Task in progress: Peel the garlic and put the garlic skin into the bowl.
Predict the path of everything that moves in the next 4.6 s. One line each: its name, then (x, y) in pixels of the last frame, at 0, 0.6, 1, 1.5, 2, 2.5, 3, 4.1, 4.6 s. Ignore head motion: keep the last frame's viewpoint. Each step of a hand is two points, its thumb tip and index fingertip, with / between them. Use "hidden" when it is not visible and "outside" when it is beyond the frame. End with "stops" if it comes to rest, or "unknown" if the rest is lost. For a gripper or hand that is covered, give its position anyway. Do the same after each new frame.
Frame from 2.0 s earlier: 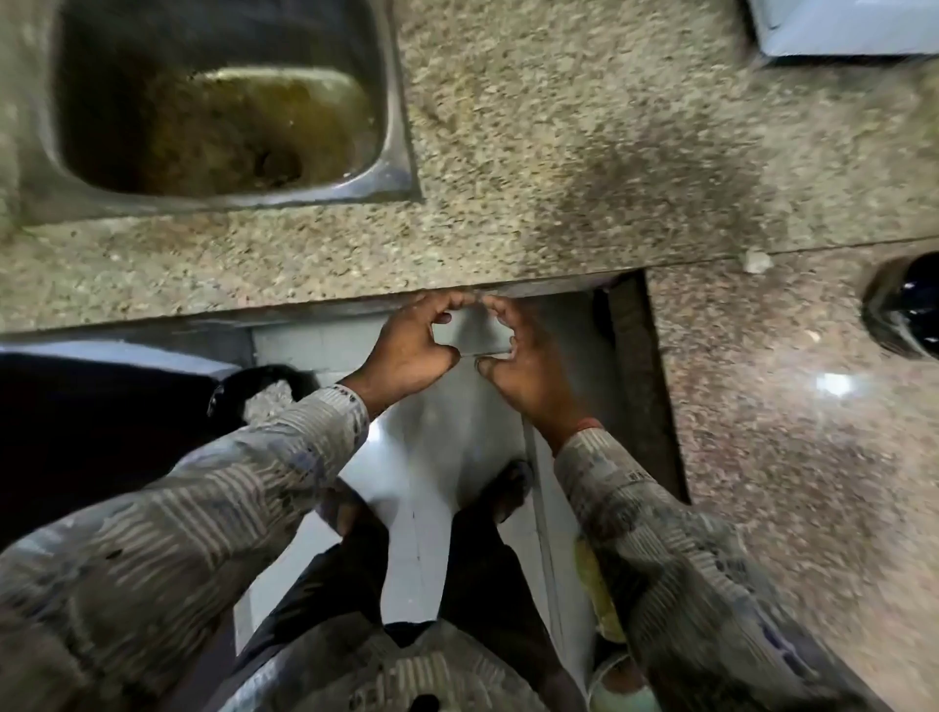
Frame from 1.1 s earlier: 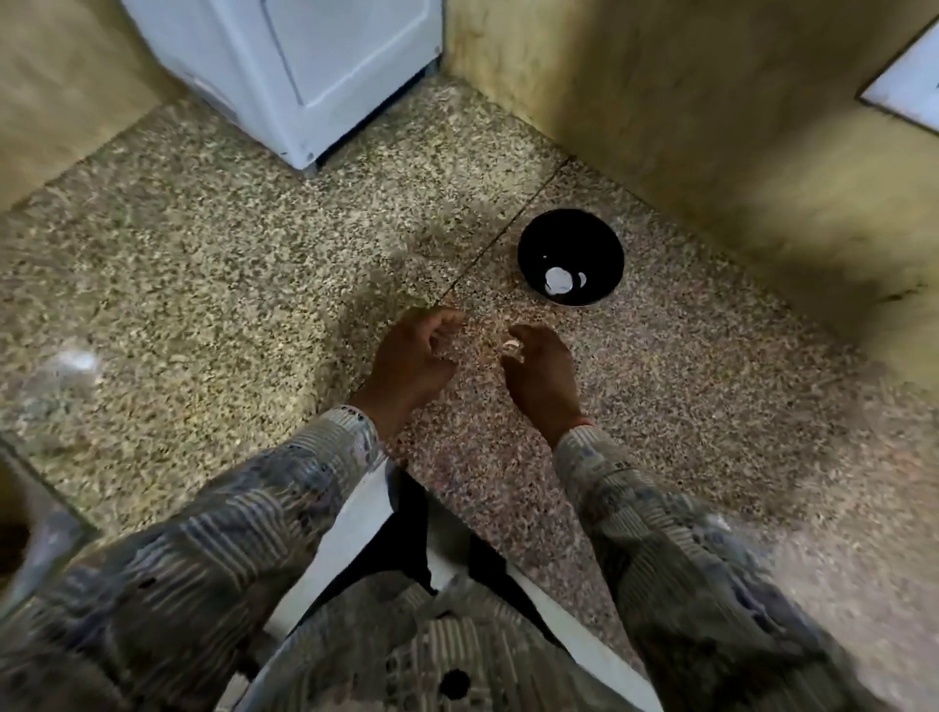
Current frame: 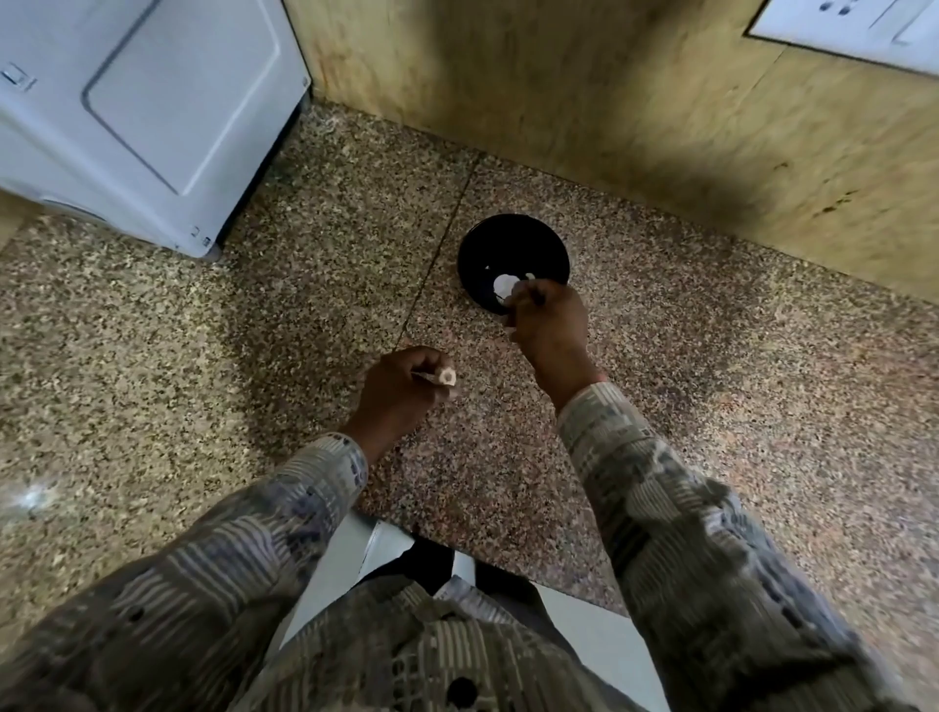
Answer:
garlic bulb: (445, 377) (466, 376) (481, 365) (469, 388) (460, 391) (459, 394) (442, 387) (461, 392) hidden
left hand: (456, 394)/(452, 372) (465, 392)/(458, 342) (459, 402)/(467, 389) (465, 388)/(465, 370) (461, 400)/(466, 374) (465, 403)/(461, 385) (438, 395)/(442, 379) (464, 398)/(463, 397) (439, 396)/(446, 388)
right hand: (512, 291)/(500, 298) (486, 395)/(483, 389) (497, 398)/(497, 395) (472, 399)/(469, 388) (465, 395)/(467, 387) (470, 402)/(464, 394) (463, 404)/(456, 394) (474, 396)/(467, 396) (483, 389)/(475, 386)

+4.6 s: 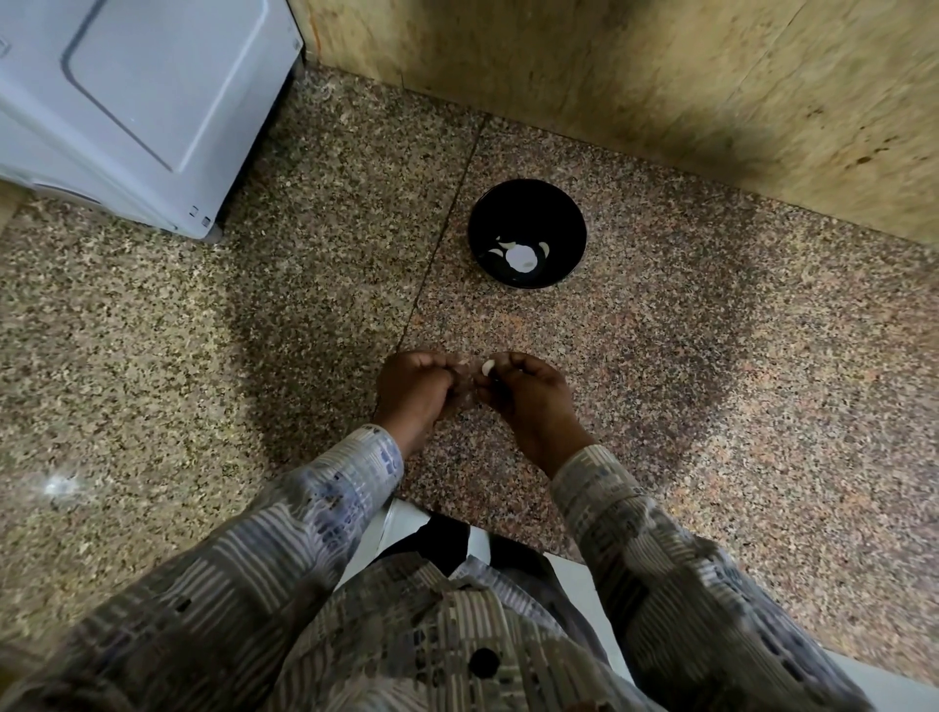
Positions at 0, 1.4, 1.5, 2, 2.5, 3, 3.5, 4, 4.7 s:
pale yellow garlic clove: (487, 367) (495, 381) (494, 383) (497, 389) (495, 389) (497, 387) (500, 388) (504, 397) (494, 387)
left hand: (454, 373)/(462, 365) (414, 372)/(418, 372) (411, 375)/(420, 364) (483, 394)/(488, 393) (483, 392)/(485, 390) (481, 390)/(483, 389) (491, 389)/(496, 382) (500, 389)/(505, 385) (483, 391)/(484, 386)
right hand: (500, 364)/(492, 361) (505, 383)/(496, 382) (505, 382)/(496, 381) (505, 389)/(507, 388) (499, 384)/(505, 385) (504, 384)/(505, 387) (509, 397)/(508, 393) (520, 399)/(507, 396) (513, 382)/(508, 378)

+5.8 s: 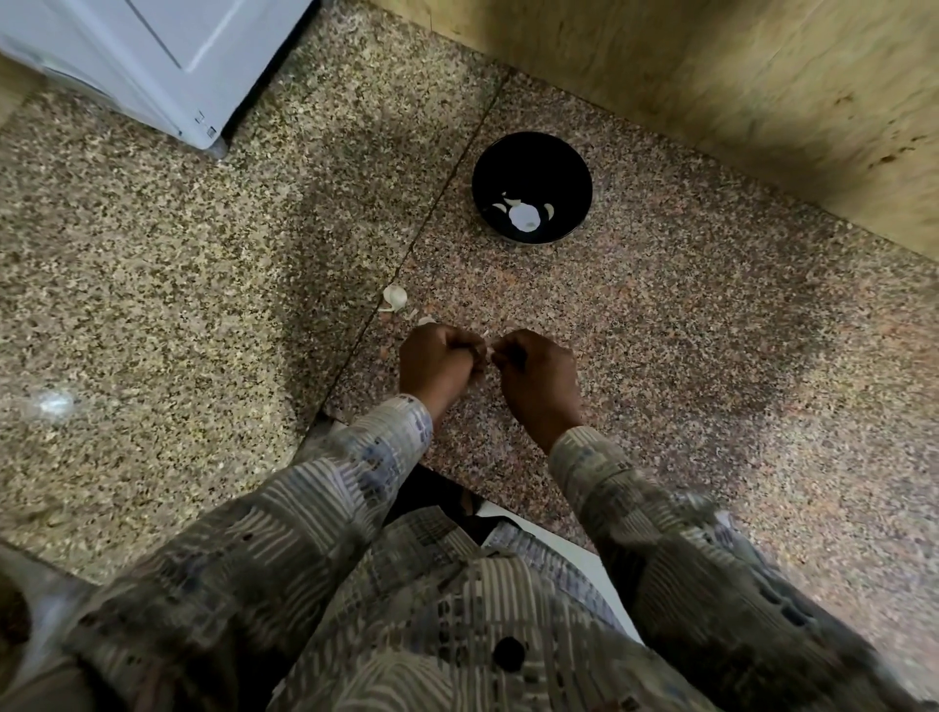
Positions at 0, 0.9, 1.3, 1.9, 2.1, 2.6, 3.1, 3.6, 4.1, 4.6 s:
pale yellow garlic clove: (489, 352) (485, 337) (484, 340) (481, 340) (481, 340) (501, 288) stops
garlic skin scraps: hidden (491, 394) (491, 394) (491, 394) (491, 394) (491, 394) hidden hidden hidden (471, 423)
left hand: (479, 353)/(483, 349) (474, 342)/(488, 350) (471, 341)/(475, 346) (465, 339)/(474, 345) (466, 339)/(479, 349) (459, 361)/(466, 354) (424, 364)/(430, 380) (449, 444)/(433, 464) (445, 485)/(462, 512) (439, 480)/(467, 501)
right hand: (502, 356)/(498, 352) (512, 350)/(502, 345) (488, 348)/(488, 338) (488, 349)/(492, 342) (487, 341)/(484, 341) (512, 296)/(506, 296) (486, 384)/(499, 338) (464, 396)/(473, 345) (463, 410)/(473, 360) (477, 374)/(479, 341)

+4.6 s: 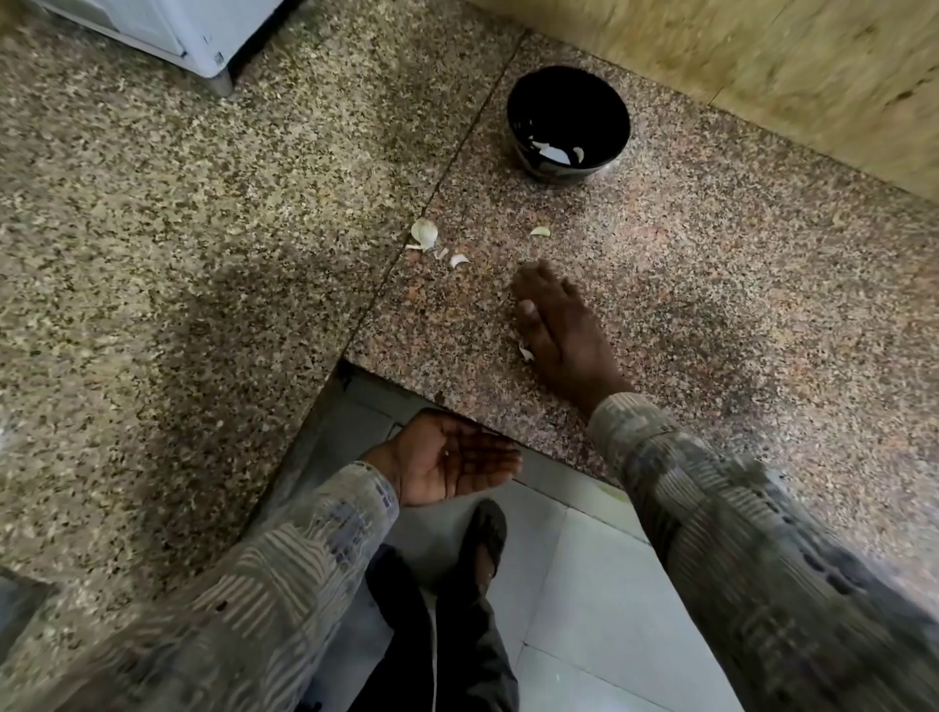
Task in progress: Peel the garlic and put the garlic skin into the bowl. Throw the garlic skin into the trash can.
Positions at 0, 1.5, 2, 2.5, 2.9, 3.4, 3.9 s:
garlic skin scraps: (525, 352) (477, 450) (442, 487) (410, 521) (296, 706) outside hidden
left hand: (480, 436)/(514, 458) (486, 440)/(515, 456) (484, 441)/(507, 441) (413, 501)/(435, 492) (300, 677)/(305, 676) outside outside
right hand: (525, 304)/(520, 275) (534, 296)/(503, 307) (477, 472)/(449, 465) (460, 442)/(459, 458) (299, 612)/(302, 634) outside outside

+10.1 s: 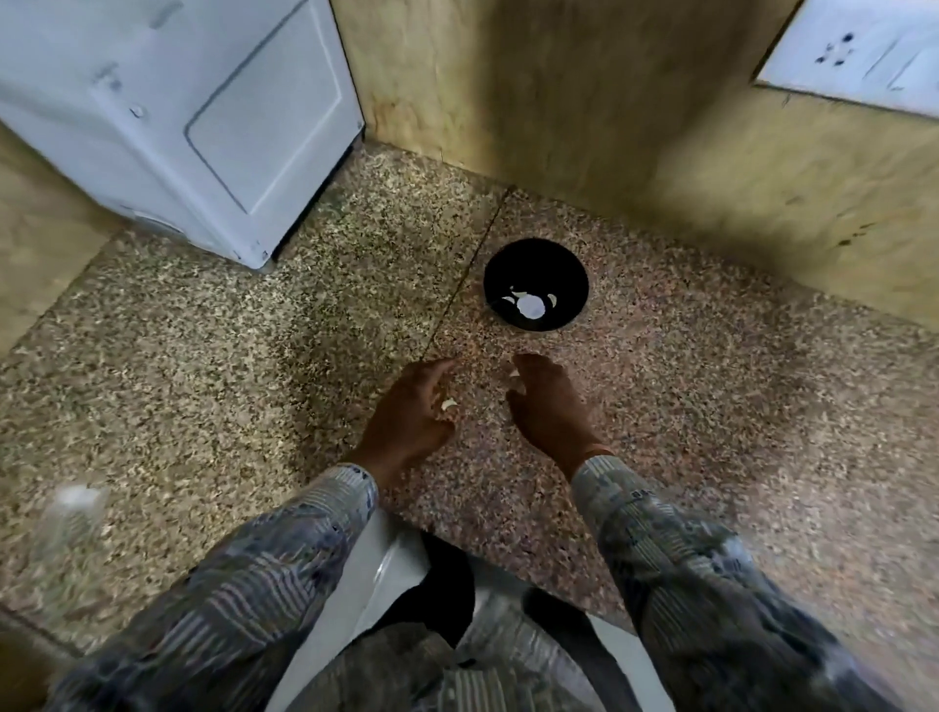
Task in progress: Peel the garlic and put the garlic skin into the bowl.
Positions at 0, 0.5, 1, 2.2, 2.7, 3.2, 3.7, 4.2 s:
pale yellow garlic clove: (514, 373) (513, 342) hidden (521, 320) (521, 320) hidden hidden hidden
white unpeeled garlic clove: (448, 404) (453, 407) hidden (502, 417) (520, 357) (594, 320) (631, 328) (646, 342)
left hand: (451, 429)/(452, 361) (447, 406)/(447, 404) (476, 400)/(476, 401) (487, 422)/(488, 423) (526, 359)/(524, 353) (571, 322)/(594, 311) (614, 341)/(631, 327) (619, 362)/(640, 351)
right hand: (517, 397)/(515, 365) (512, 340)/(508, 334) (507, 378)/(506, 370) (511, 410)/(509, 416) (533, 365)/(529, 361) (612, 325)/(598, 314) (658, 347)/(653, 338) (672, 352)/(662, 340)

